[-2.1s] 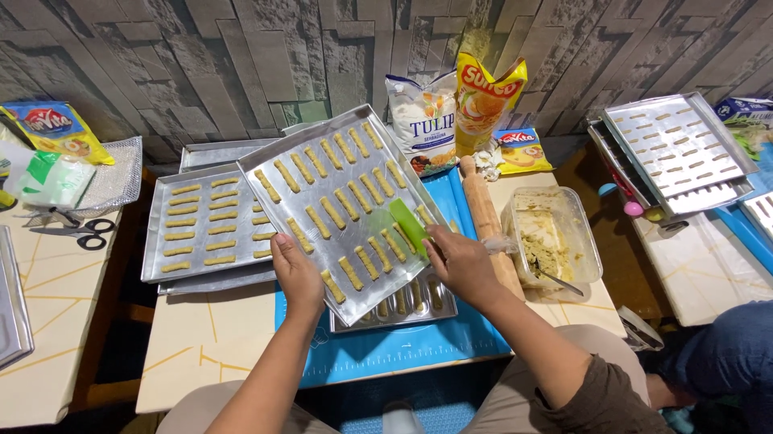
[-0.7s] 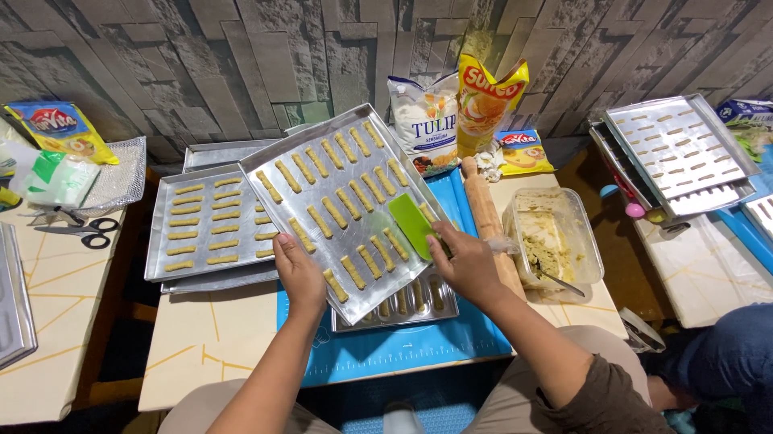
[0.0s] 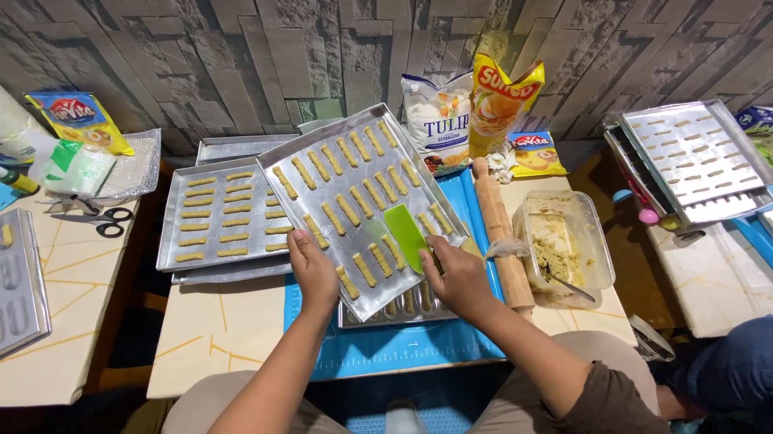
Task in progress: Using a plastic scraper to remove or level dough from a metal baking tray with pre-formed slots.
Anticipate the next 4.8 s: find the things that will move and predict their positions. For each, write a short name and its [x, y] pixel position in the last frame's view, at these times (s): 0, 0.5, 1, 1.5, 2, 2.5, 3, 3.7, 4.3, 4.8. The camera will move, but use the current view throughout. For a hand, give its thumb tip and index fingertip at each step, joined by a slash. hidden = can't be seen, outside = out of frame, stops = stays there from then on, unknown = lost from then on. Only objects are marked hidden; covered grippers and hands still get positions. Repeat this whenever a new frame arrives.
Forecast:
green plastic scraper: [406, 236] [396, 239] [395, 243] [399, 235] [395, 237] [396, 236] [395, 244] [383, 255] [381, 256] [375, 258]
right hand: [420, 254]/[422, 243] [410, 261]/[413, 250] [409, 263]/[410, 251] [414, 254]/[417, 243] [411, 255]/[411, 245] [412, 253]/[413, 244] [408, 262]/[408, 251] [398, 272]/[400, 263] [397, 274]/[400, 261] [392, 278]/[391, 267]

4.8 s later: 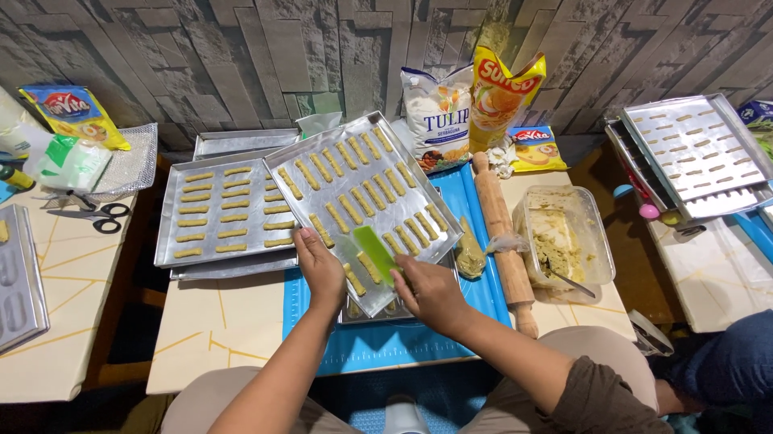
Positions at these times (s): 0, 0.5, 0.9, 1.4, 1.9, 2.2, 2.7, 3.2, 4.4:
green plastic scraper: [376, 253] [359, 269] [361, 269] [410, 217] [454, 222] [448, 222] [447, 222] [484, 178] [520, 161]
metal baking tray with dough strips: [364, 212] [363, 210] [359, 210] [366, 202] [395, 196] [419, 200] [397, 205] [399, 214] [427, 264]
left hand: [305, 229]/[322, 234] [310, 231]/[309, 225] [308, 227]/[304, 223] [300, 226]/[321, 236] [293, 210]/[320, 226] [299, 211]/[326, 224] [302, 214]/[326, 219] [308, 212]/[330, 217] [343, 249]/[345, 249]
right hand: [392, 273]/[392, 262] [378, 286]/[375, 274] [379, 287]/[375, 275] [421, 238]/[424, 228] [481, 227]/[475, 220] [475, 226]/[468, 220] [473, 221]/[469, 218] [507, 189]/[503, 186] [534, 175]/[527, 181]

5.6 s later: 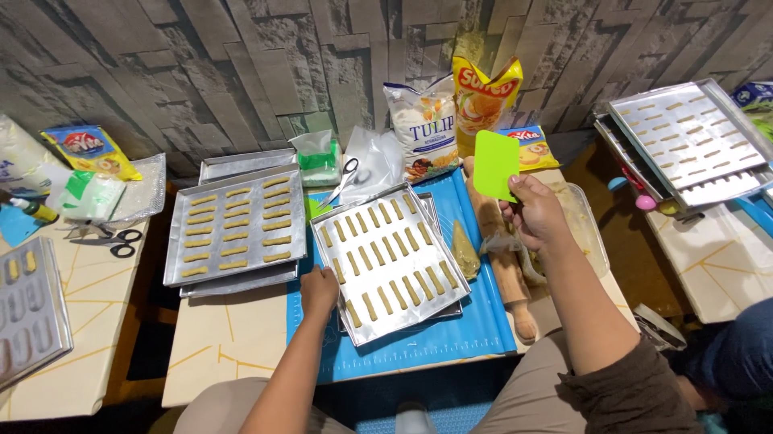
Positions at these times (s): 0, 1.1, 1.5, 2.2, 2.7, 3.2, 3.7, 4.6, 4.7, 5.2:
green plastic scraper: [496, 166] [500, 163] [499, 163] [479, 169] [404, 230] [404, 223] [392, 230] [378, 239] [376, 237] [367, 252]
metal baking tray with dough strips: [389, 262] [375, 293] stops
metal baking tray with dough strips: [236, 224] [236, 224] [232, 222] [310, 199] [370, 211] [369, 201] [365, 202] [371, 206] stops
left hand: [322, 268]/[316, 267] [222, 242]/[223, 260] [214, 259]/[216, 267] [249, 228]/[261, 222] [307, 212]/[320, 208] [310, 195]/[323, 190] [309, 199]/[321, 192] [314, 204]/[326, 201] stops
right hand: [511, 176]/[505, 182] [515, 173]/[512, 181] [514, 175]/[511, 182] [493, 180]/[489, 185] [437, 222]/[429, 225] [438, 218]/[425, 216] [431, 224]/[415, 223] [418, 229]/[399, 229] [417, 229]/[398, 229] [405, 240]/[387, 242]

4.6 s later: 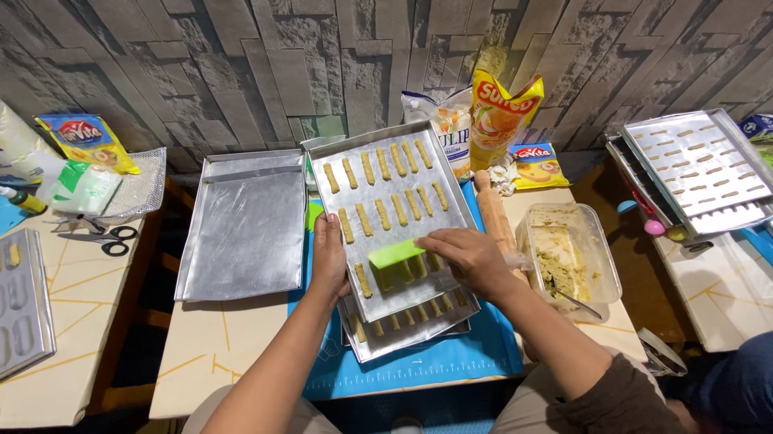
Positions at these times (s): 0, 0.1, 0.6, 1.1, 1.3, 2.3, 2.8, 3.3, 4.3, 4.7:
green plastic scraper: [397, 253] [395, 251] [386, 266] [415, 244] [422, 231] [430, 260] [433, 264] [464, 195] [461, 192] [444, 207]
metal baking tray with dough strips: [391, 218] [393, 217] [397, 219] [385, 208] [383, 206] [364, 194] [368, 199] [369, 196] [375, 202] [365, 199]
left hand: [332, 213]/[344, 210] [333, 211]/[344, 209] [336, 213]/[349, 210] [322, 212]/[335, 204] [318, 209]/[333, 201] [295, 207]/[309, 195] [301, 208]/[314, 198] [301, 209]/[316, 197] [313, 208]/[324, 194] [302, 212]/[315, 200]
right hand: [439, 245]/[420, 245] [438, 245]/[418, 244] [425, 256]/[406, 257] [461, 236]/[439, 238] [464, 227]/[444, 224] [469, 239]/[448, 247] [463, 241]/[445, 243] [483, 211]/[484, 204] [471, 215]/[471, 219] [456, 231]/[458, 228]

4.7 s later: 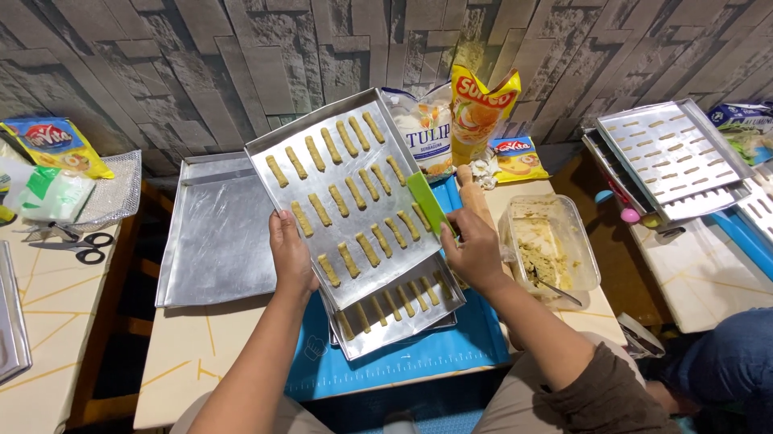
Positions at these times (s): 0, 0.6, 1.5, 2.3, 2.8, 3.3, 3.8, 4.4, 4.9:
green plastic scraper: [426, 203] [432, 199] [443, 196] [428, 207] [420, 212] [393, 233] [401, 225] [396, 229] [386, 240]
left hand: [283, 211]/[296, 199] [280, 212]/[293, 202] [282, 214]/[294, 202] [278, 212]/[294, 204] [284, 216]/[297, 207] [291, 222]/[303, 214] stops
right hand: [439, 225]/[441, 222] [448, 218]/[449, 220] [460, 209]/[462, 202] [444, 224]/[446, 222] [434, 231]/[433, 229] [409, 253]/[411, 249] [415, 245]/[417, 244] [411, 245]/[414, 245] [401, 259]/[403, 256]

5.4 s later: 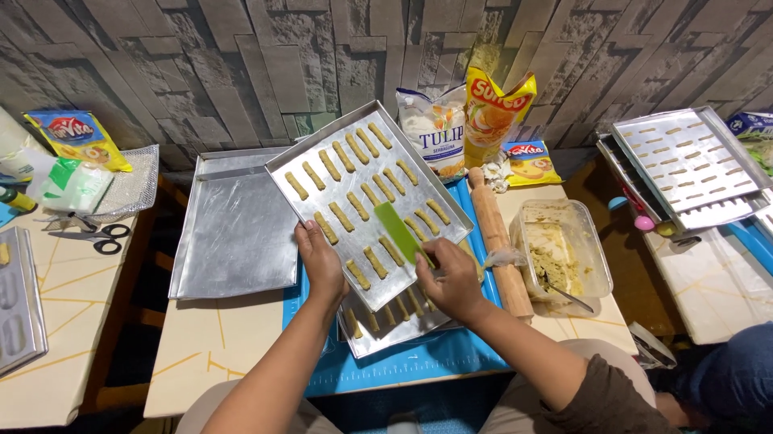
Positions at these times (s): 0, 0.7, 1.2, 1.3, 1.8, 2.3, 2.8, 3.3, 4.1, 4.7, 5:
green plastic scraper: [399, 233] [379, 249] [379, 251] [375, 259] [431, 197] [452, 188] [440, 190] [442, 191] [462, 185] stops
metal baking tray with dough strips: [368, 204] [370, 205] [375, 206] [373, 204] [378, 207] [392, 214] stops
left hand: [307, 222]/[316, 213] [312, 217]/[319, 208] [320, 219]/[326, 212] [321, 219]/[323, 211] [323, 220]/[331, 212] [337, 219]/[332, 207] [338, 225]/[337, 210] [334, 228]/[337, 213] [333, 220]/[325, 210] stops
right hand: [415, 256]/[418, 251] [395, 273]/[397, 269] [395, 272]/[398, 269] [392, 278]/[394, 275] [442, 225]/[448, 222] [458, 208]/[461, 213] [448, 213]/[452, 213] [453, 213]/[456, 214] [470, 206]/[474, 206] [468, 204]/[471, 204] [475, 202]/[478, 201]

